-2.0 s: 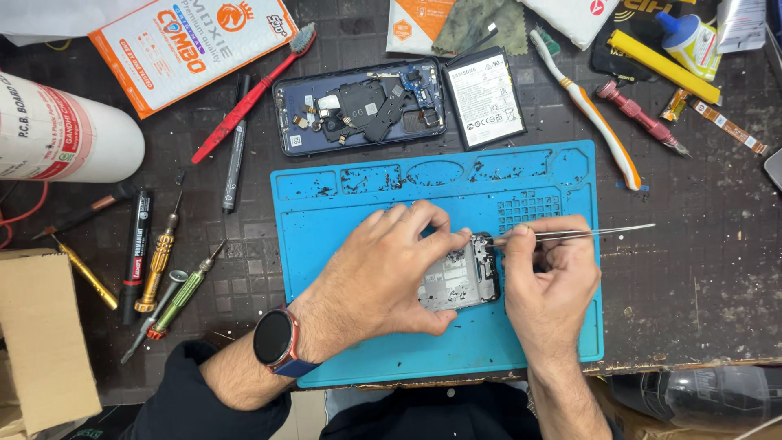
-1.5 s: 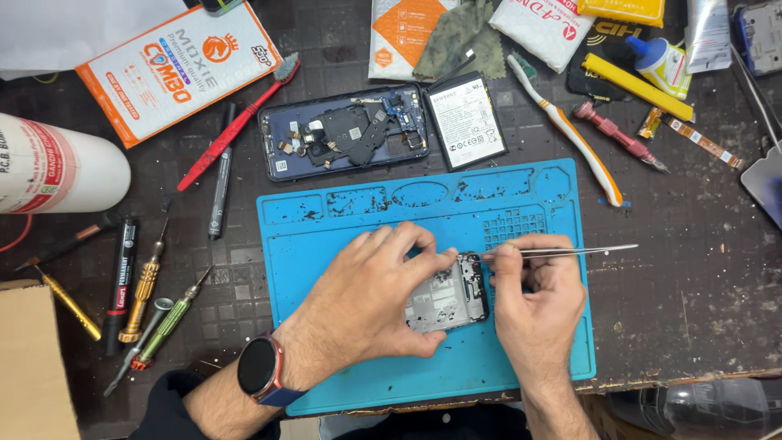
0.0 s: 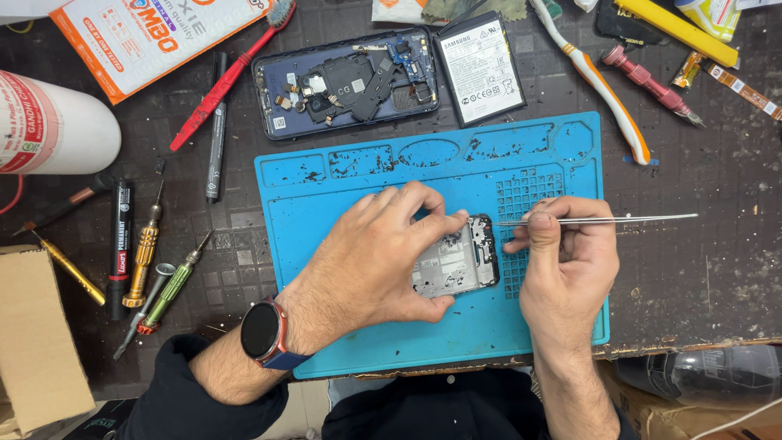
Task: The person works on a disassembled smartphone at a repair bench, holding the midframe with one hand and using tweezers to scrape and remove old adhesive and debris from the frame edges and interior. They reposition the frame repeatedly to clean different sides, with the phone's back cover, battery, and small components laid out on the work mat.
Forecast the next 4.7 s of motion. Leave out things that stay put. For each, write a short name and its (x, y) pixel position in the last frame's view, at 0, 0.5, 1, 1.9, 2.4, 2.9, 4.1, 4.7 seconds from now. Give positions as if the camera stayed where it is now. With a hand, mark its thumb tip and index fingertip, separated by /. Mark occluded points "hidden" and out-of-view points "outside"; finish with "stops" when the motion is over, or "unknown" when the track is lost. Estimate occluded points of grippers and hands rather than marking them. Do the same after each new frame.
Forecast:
metal tweezers: (598, 220) (604, 220) (583, 217) (583, 216) (585, 216) (581, 216) (575, 220) (569, 238)
right hand: (538, 214)/(546, 212) (553, 214)/(554, 216) (518, 213)/(531, 211) (519, 210)/(529, 211) (527, 214)/(533, 215) (512, 212)/(528, 210) (527, 223)/(572, 209) (559, 236)/(595, 230)

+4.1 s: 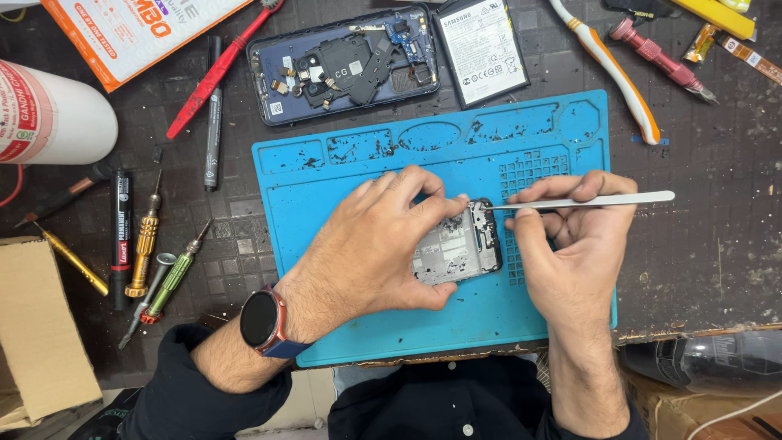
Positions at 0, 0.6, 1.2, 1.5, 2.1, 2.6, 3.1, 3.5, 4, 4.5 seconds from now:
metal tweezers: (580, 202) (574, 220) (566, 231) (548, 225) (545, 192) (490, 156) (482, 166) (482, 165) (508, 135) (529, 114)
left hand: (442, 292)/(459, 205) (442, 291)/(459, 205) (442, 291)/(458, 205) (442, 289)/(459, 205) (453, 246)/(451, 197) (426, 196)/(423, 196) (423, 208)/(414, 203) (416, 209)/(412, 206) (403, 196)/(393, 215) (408, 223)/(371, 235)
right hand: (531, 205)/(578, 190) (565, 218)/(601, 211) (557, 235)/(571, 218) (555, 229)/(570, 232) (561, 196)/(572, 182) (507, 151)/(510, 140) (501, 156)/(498, 150) (503, 158)/(502, 156) (525, 128)/(538, 120) (540, 105)/(556, 95)

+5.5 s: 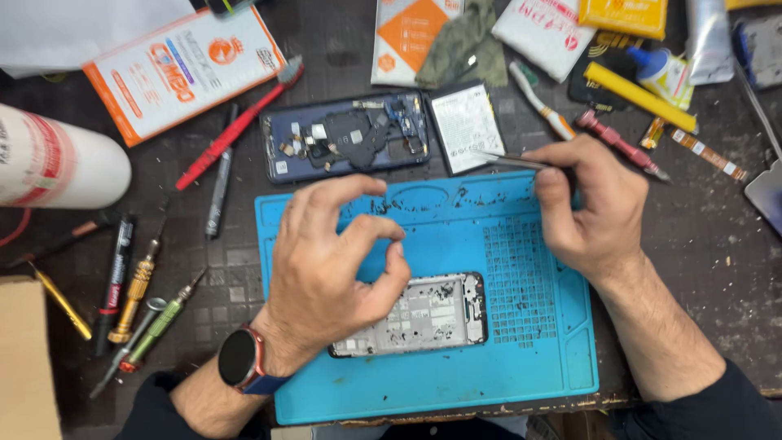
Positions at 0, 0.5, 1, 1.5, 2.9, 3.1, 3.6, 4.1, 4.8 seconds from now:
silver smartphone midframe: (412, 314) (412, 314) (412, 314) (429, 316) (416, 282) (421, 288) (417, 283) (406, 278) (407, 282)
metal tweezers: (538, 165) (551, 138) hidden hidden (610, 135) (592, 130) (588, 147) (595, 206) (550, 342)
left hand: (392, 246)/(389, 236) (398, 250)/(396, 240) (434, 287)/(418, 263) (450, 351)/(434, 274) (418, 264)/(389, 210) (424, 274)/(393, 201) (417, 264)/(387, 200) (405, 246)/(381, 198) (402, 245)/(378, 200)
right hand: (544, 164)/(542, 161) (562, 140)/(570, 134) (583, 157)/(584, 162) (602, 153)/(595, 174) (624, 146)/(613, 132) (598, 150)/(601, 131) (568, 172)/(564, 159) (548, 231)/(570, 207) (498, 324)/(532, 317)

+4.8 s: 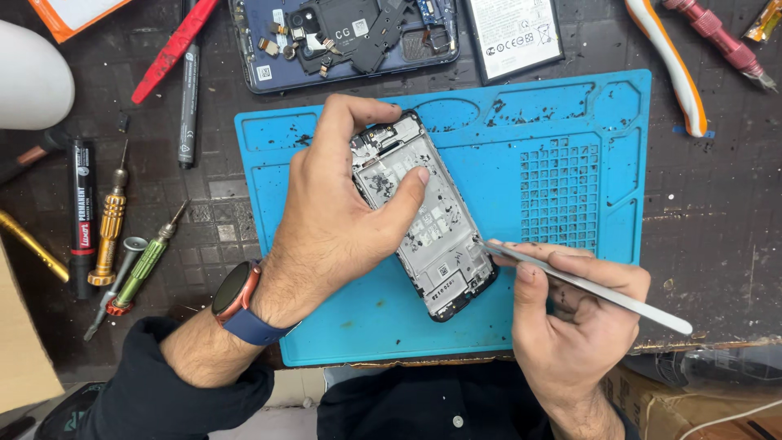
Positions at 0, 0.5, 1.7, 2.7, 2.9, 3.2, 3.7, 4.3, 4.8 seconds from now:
metal tweezers: (589, 286) (584, 297) (576, 303) (578, 295) (578, 295) (578, 294) (562, 311) (561, 316) (585, 288)
right hand: (528, 264)/(569, 257) (522, 265)/(567, 266) (518, 266)/(558, 279) (520, 262)/(565, 276) (522, 263)/(565, 271) (520, 262)/(566, 272) (508, 265)/(551, 283) (504, 265)/(548, 286) (526, 260)/(556, 257)

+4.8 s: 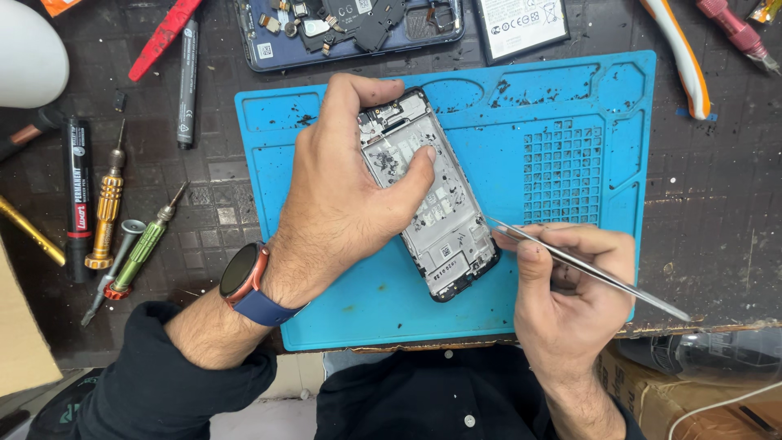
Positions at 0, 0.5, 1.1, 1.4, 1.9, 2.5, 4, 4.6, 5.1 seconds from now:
silver smartphone midframe: (429, 196) (429, 196) (429, 196) (426, 193) (435, 206) stops
metal tweezers: (586, 268) (578, 282) (586, 274) (585, 268) (608, 230) (598, 231) (586, 203) (580, 201) (586, 206)
left hand: (429, 151)/(391, 89) (426, 151)/(391, 90) (428, 151)/(392, 89) (433, 155)/(387, 80) (442, 172)/(404, 98) (445, 167)/(411, 109) stops
right hand: (529, 241)/(558, 238) (517, 242)/(546, 243) (519, 236)/(544, 238) (515, 238)/(547, 229) (528, 236)/(531, 226) (517, 230)/(527, 225) (512, 224)/(512, 218) stops

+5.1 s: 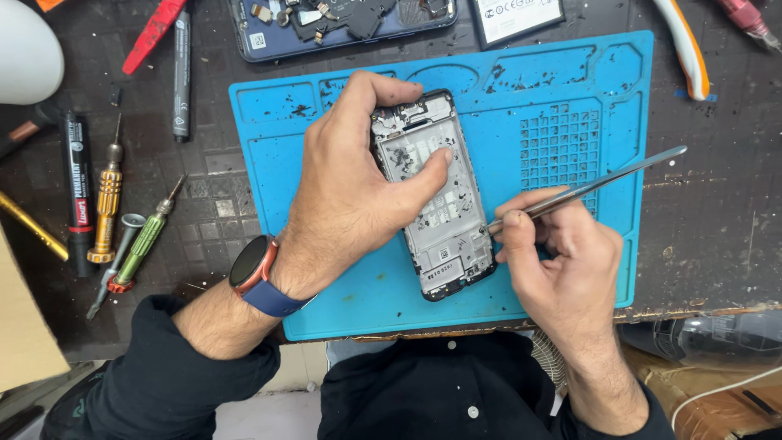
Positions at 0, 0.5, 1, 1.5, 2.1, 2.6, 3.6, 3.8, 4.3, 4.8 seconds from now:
metal tweezers: (584, 189) (578, 189) (580, 187) (585, 196) (586, 193) (585, 192) (608, 207) (600, 261) (599, 251) (599, 242)
right hand: (510, 212)/(510, 207) (506, 212)/(507, 208) (509, 211)/(508, 206) (510, 213)/(508, 211) (509, 212)/(509, 208) (510, 210)/(508, 208) (515, 222)/(517, 212) (511, 241)/(518, 225) (509, 237)/(518, 224) (509, 232)/(517, 224)

